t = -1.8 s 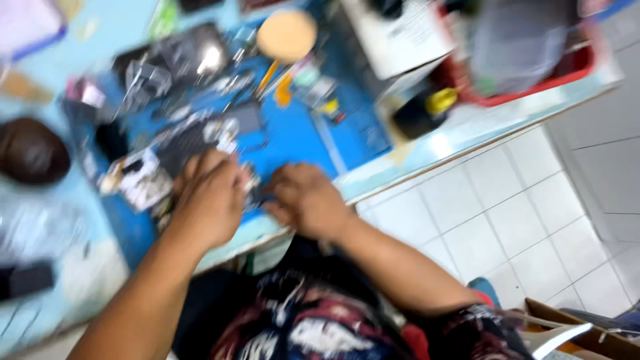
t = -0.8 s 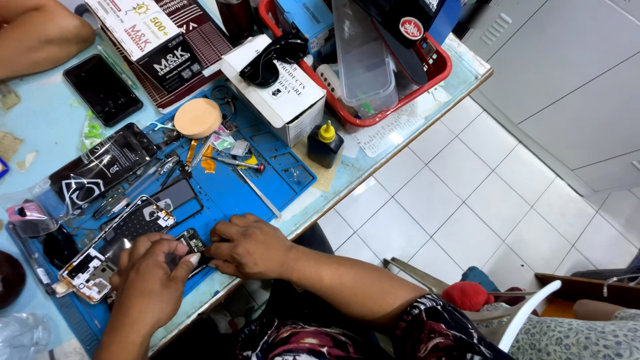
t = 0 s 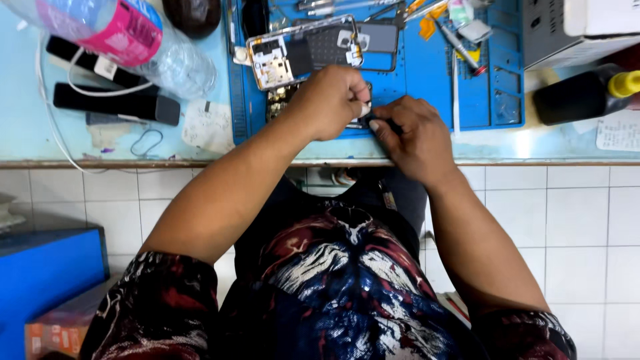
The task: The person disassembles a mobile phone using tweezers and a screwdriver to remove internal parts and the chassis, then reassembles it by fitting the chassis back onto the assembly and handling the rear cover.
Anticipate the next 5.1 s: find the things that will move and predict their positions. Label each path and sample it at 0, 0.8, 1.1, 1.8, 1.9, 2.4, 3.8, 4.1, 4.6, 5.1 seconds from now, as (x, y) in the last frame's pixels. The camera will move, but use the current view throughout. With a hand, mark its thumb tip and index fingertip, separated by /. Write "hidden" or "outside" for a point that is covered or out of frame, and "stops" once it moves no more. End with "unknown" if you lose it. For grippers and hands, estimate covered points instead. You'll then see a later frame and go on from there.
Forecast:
opened phone with battery and circuit board: (318, 107) (315, 107) (317, 104) (318, 105) (319, 104) (315, 102) (330, 103) (323, 96) (312, 95) (312, 94)
left hand: (365, 109)/(361, 101) (365, 109)/(363, 103) (361, 111)/(361, 101) (359, 112)/(363, 100) (360, 112)/(367, 102) (366, 100)/(362, 94) (358, 119)/(373, 100) (352, 118)/(365, 98) (348, 124)/(357, 89) (343, 125)/(345, 93)
right hand: (374, 124)/(378, 116) (369, 122)/(374, 115) (367, 122)/(371, 112) (367, 128)/(368, 119) (367, 129)/(369, 119) (367, 130)/(370, 120) (376, 131)/(379, 123) (369, 139)/(368, 126) (366, 141)/(365, 112) (357, 128)/(356, 115)

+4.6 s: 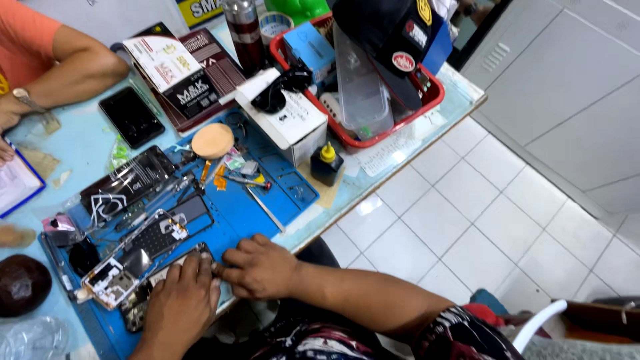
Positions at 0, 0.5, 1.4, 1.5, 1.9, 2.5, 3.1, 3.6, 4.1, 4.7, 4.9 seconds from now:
silver screwdriver with red cap: (244, 181) (244, 181) (244, 181) (244, 181) (244, 181) (244, 181) (244, 183) (259, 196) (242, 227) (237, 219) (239, 217)
opened phone with battery and circuit board: (167, 286) (173, 281) (180, 281) (178, 284) (174, 291) (169, 288) (175, 290) stops
left hand: (216, 281)/(207, 252) (218, 281)/(205, 258) (225, 283)/(211, 252) (227, 287)/(213, 252) (223, 289)/(210, 256) (222, 292)/(203, 261) (229, 295)/(211, 275) stops
right hand: (235, 285)/(217, 267) (227, 278)/(220, 268) (233, 286)/(219, 265) (233, 285)/(218, 266) (230, 288)/(219, 270) (274, 230)/(270, 224) (273, 187)/(275, 180) (269, 182)/(263, 173) (250, 229)/(257, 200) (242, 220)/(255, 194) (243, 218)/(256, 192)

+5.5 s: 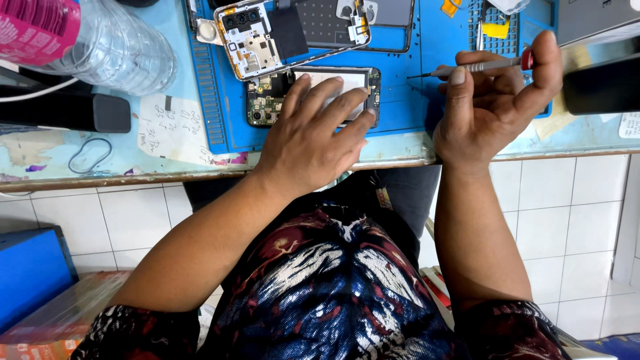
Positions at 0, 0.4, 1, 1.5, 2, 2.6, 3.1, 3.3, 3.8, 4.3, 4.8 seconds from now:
silver screwdriver with red cap: (477, 68) (467, 66) (469, 69) (447, 94) (444, 96) (443, 96) (405, 103) (405, 99) (405, 96) (394, 101) (426, 84)
right hand: (459, 70)/(541, 46) (449, 70)/(525, 43) (451, 79)/(530, 49) (434, 102)/(497, 69) (431, 104)/(494, 72) (429, 103)/(491, 68) (390, 106)/(412, 74) (402, 96)/(412, 82) (395, 109)/(384, 74) (388, 104)/(374, 76) (408, 93)/(438, 42)

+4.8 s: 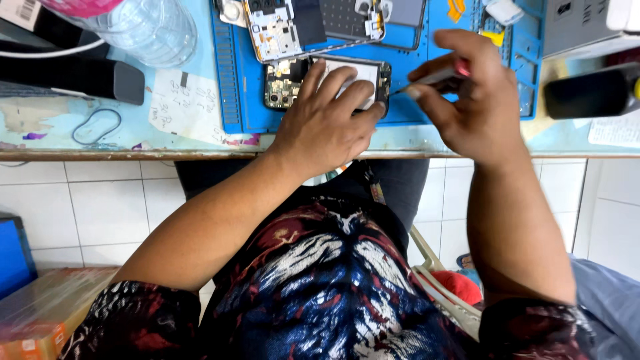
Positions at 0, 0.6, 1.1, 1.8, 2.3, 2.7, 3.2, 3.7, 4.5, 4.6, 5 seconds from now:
silver screwdriver with red cap: (432, 79) (462, 66) (455, 73) (446, 67) (445, 67) (448, 68) (447, 66) (450, 65) (402, 76) (397, 74) (387, 81)
right hand: (419, 84)/(452, 37) (435, 76)/(525, 37) (428, 78)/(507, 42) (419, 70)/(495, 22) (418, 70)/(491, 26) (421, 70)/(493, 30) (422, 67)/(493, 22) (425, 70)/(493, 28) (397, 79)/(420, 46) (395, 74)/(402, 55) (388, 62)/(389, 40)

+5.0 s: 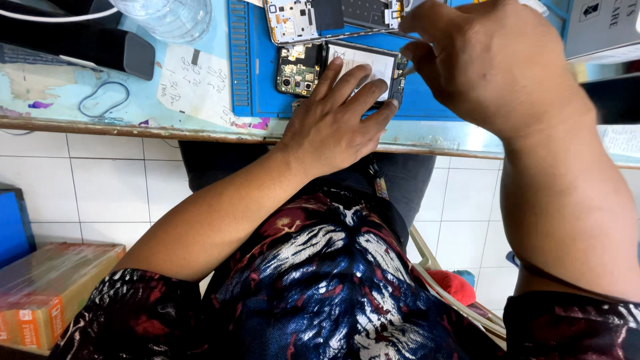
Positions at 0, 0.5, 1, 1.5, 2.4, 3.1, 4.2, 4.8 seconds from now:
silver screwdriver with red cap: (408, 72) (420, 65) (432, 57) (508, 65) (485, 80) (501, 82) (472, 62) (476, 47)
left hand: (380, 131)/(393, 102) (378, 130)/(393, 103) (379, 129)/(390, 100) (377, 132)/(387, 100) (373, 133)/(384, 101) (374, 133)/(382, 107) (410, 317)/(417, 303) (295, 200)/(296, 194)
right hand: (411, 52)/(414, 28) (411, 67)/(415, 25) (421, 65)/(420, 21) (486, 73)/(527, 41) (461, 96)/(528, 71) (474, 94)/(546, 71) (475, 74)/(475, 63) (496, 45)/(525, 22)

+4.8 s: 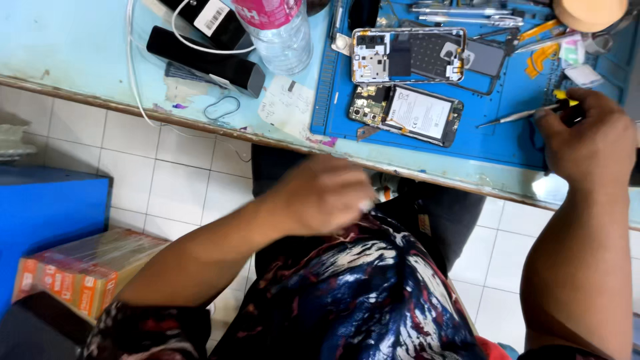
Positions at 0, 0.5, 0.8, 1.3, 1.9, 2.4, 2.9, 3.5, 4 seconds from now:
white phone chassis frame: (408, 55) (408, 55) (408, 55) (410, 64) (411, 62) (427, 84) (435, 50) (547, 45) (523, 75)
left hand: (364, 207)/(366, 201) (351, 68)/(372, 21) (354, 40)/(365, 14) (357, 52)/(353, 37) (353, 41)/(360, 32) (364, 45)/(370, 45) (368, 18)/(373, 18) (411, 97)/(420, 96) (422, 95)/(425, 95)
right hand: (543, 115)/(569, 100) (540, 127)/(561, 113) (534, 154)/(551, 144) (519, 152)/(534, 141) (502, 127)/(513, 119) (528, 87)/(524, 82) (530, 48)/(507, 44) (607, 84)/(598, 77) (588, 113)/(579, 106)

